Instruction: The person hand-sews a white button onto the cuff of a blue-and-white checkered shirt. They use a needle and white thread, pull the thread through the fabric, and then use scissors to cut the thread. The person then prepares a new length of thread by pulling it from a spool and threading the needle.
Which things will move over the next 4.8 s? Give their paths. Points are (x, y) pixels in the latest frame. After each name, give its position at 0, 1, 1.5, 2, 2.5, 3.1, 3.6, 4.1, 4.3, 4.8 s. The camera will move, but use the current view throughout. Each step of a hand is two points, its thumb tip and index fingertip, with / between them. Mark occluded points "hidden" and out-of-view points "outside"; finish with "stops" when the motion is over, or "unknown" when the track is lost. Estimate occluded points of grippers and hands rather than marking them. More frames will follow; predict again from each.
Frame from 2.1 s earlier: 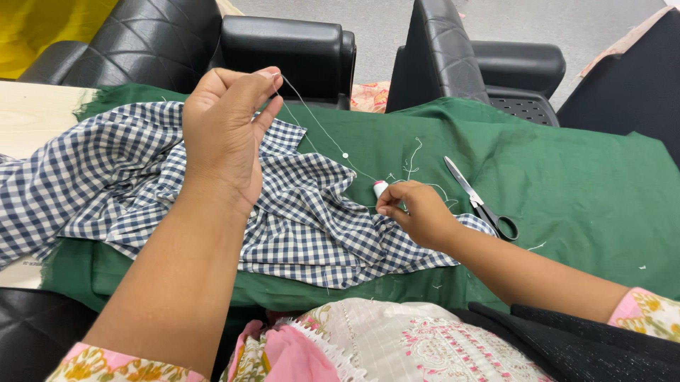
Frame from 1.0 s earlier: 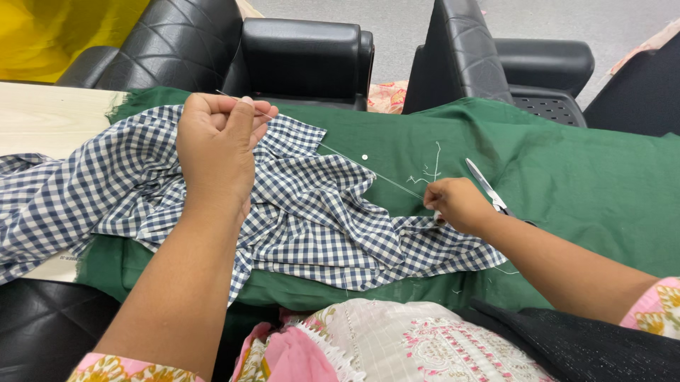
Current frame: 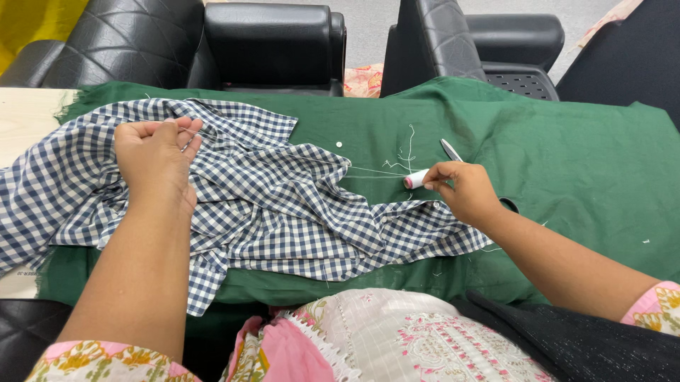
white thread spool with pink ends: (416, 179) (431, 180) (440, 192) (449, 205) (449, 205) (449, 205) (449, 205) (448, 201) (445, 207) (445, 207)
black-handled scissors: (453, 153) (453, 153) (453, 153) (453, 153) (453, 153) (453, 153) (471, 180) (499, 184) (508, 183) (465, 231)
length of white thread: (353, 171) (353, 173) (349, 174) (348, 175) (420, 181) (413, 195) (398, 190) (403, 171) (402, 170) (391, 164)
left hand: (174, 124)/(163, 124) (159, 140)/(148, 140) (201, 127)/(188, 125) (192, 91)/(183, 94) (425, 186)/(421, 166) (404, 195)/(401, 210) (386, 180)/(387, 197) (378, 148)/(383, 167) (375, 146)/(380, 165) (370, 143)/(375, 160)
right hand: (429, 185)/(427, 180) (423, 186)/(424, 186) (443, 202)/(446, 200) (441, 193)/(440, 191) (429, 188)/(429, 185) (429, 205)/(429, 200) (486, 213)/(496, 192) (496, 206)/(494, 199) (517, 196)/(497, 201) (520, 215)/(460, 272)

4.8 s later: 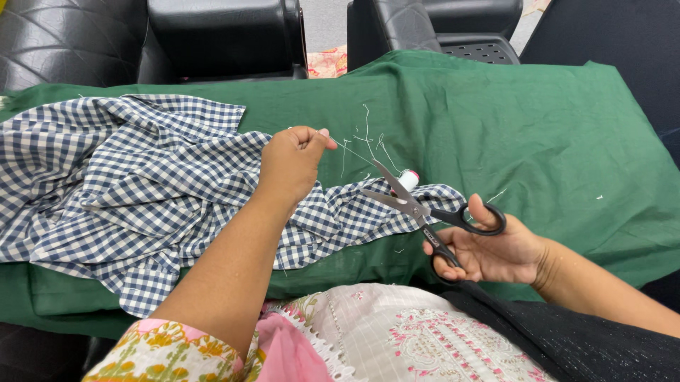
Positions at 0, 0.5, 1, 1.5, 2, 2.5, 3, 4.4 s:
black-handled scissors: (421, 213) (405, 198) (451, 173) (458, 226) stops
length of white thread: (351, 152) (336, 171) (334, 161) (369, 169) (349, 142) (355, 154) (381, 163) (368, 159)
left hand: (326, 131)/(334, 149) (331, 139)/(337, 159) (335, 127)/(342, 150) (369, 136)/(376, 160) (307, 124)/(315, 146) (315, 148)/(310, 143) (375, 138)/(386, 151) (366, 154)/(372, 170)
right hand: (480, 191)/(429, 254) (427, 200)/(407, 227) (456, 202)/(470, 181) (368, 169)/(370, 160) (406, 154)/(393, 163) (420, 122)/(406, 131) (407, 130)/(393, 140) (373, 157)/(370, 151)

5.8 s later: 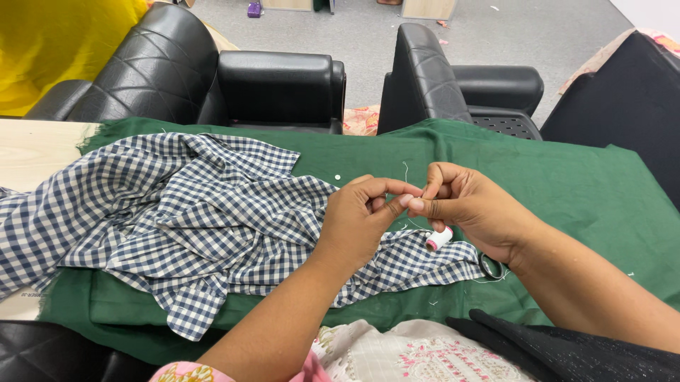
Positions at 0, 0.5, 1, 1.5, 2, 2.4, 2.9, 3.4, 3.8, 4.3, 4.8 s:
length of white thread: (413, 198) (409, 201) (405, 195) (424, 203) (425, 206) (426, 203) (426, 204) (426, 207) (430, 205) (432, 204) (421, 210)
left hand: (414, 202)/(414, 190) (409, 200)/(403, 204) (391, 189)/(384, 193) (426, 211)/(418, 212) (423, 209)/(412, 213) (420, 206)/(424, 202) (423, 204)/(415, 205) (422, 205)/(417, 210) (425, 206)/(414, 216) (430, 207)/(422, 216) (424, 202)/(413, 217)
right hand: (416, 201)/(432, 198) (416, 200)/(416, 202) (423, 205)/(417, 214) (431, 197)/(423, 197) (428, 206)/(435, 214) (431, 201)/(440, 209) (434, 199)/(439, 207) (434, 205)/(442, 205) (432, 198)/(430, 211) (434, 194)/(439, 214) (427, 209)/(433, 215)

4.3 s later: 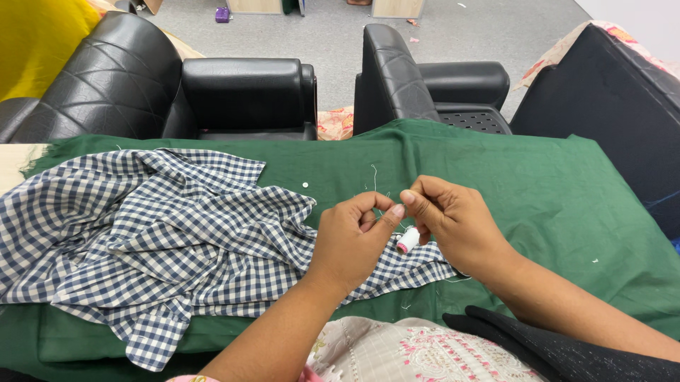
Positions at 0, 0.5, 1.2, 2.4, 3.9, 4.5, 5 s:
length of white thread: (403, 207) (393, 214) (389, 226) (400, 235) (393, 219) (396, 220) (391, 224)
left hand: (400, 210)/(394, 220) (394, 206)/(386, 221) (375, 211)/(351, 231) (395, 211)/(371, 236) (371, 201)/(351, 232) (399, 218)/(371, 244) (375, 218)/(355, 235)
right hand: (405, 196)/(411, 216) (398, 212)/(406, 218) (399, 225)/(408, 235) (400, 232)/(410, 240) (415, 219)/(417, 228) (410, 218)/(402, 222) (395, 235)/(400, 230)

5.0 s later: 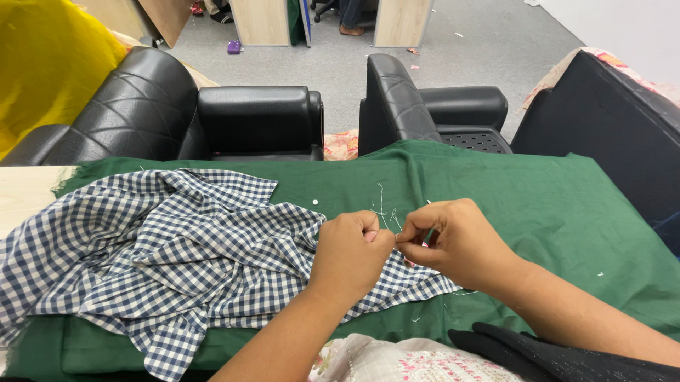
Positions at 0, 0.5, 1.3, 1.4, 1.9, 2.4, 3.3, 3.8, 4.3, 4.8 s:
length of white thread: (396, 239) (399, 219) (387, 228) (387, 229) (395, 230) (393, 212) (386, 185) (402, 267) (414, 329) (426, 336)
left hand: (382, 233)/(363, 250) (397, 230)/(384, 227) (386, 217)/(374, 230) (385, 219)/(377, 233) (393, 221)/(391, 230) (389, 196)/(386, 212) (384, 164)/(381, 179) (319, 316)/(300, 277) outside (239, 345)/(228, 325)
right hand: (401, 250)/(405, 245) (394, 243)/(396, 251) (393, 228)/(400, 235) (392, 230)/(403, 234) (400, 223)/(421, 223) (400, 200)/(401, 201) (385, 171)/(403, 172) (414, 279)/(425, 281) (484, 359)/(495, 360) (485, 376)/(500, 380)

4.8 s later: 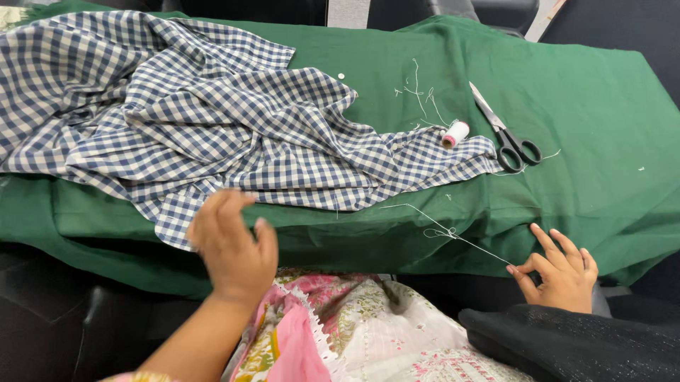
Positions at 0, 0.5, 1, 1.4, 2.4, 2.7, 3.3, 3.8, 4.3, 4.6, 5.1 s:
length of white thread: (449, 233) (448, 244) (443, 248) (465, 191) (478, 86) (481, 88) (492, 69) (489, 76) (480, 67) (463, 73) (460, 71)
left hand: (260, 227)/(248, 203) (350, 162)/(334, 125) (350, 158)/(335, 119) (354, 142)/(337, 109) (454, 70)/(426, 98) (468, 65)/(440, 98) (498, 57)/(484, 77) (498, 61)/(480, 85) (478, 53)/(461, 78) (457, 60)/(444, 89) (452, 59)/(443, 88)
right hand: (509, 269)/(525, 272) (511, 273)/(530, 283) (513, 246)/(524, 244) (545, 162)/(542, 159) (500, 88)/(495, 104) (513, 95)/(494, 114) (503, 69)/(499, 52) (488, 88)/(502, 78) (479, 75)/(494, 67) (474, 74)/(493, 71) (474, 54)/(474, 51)

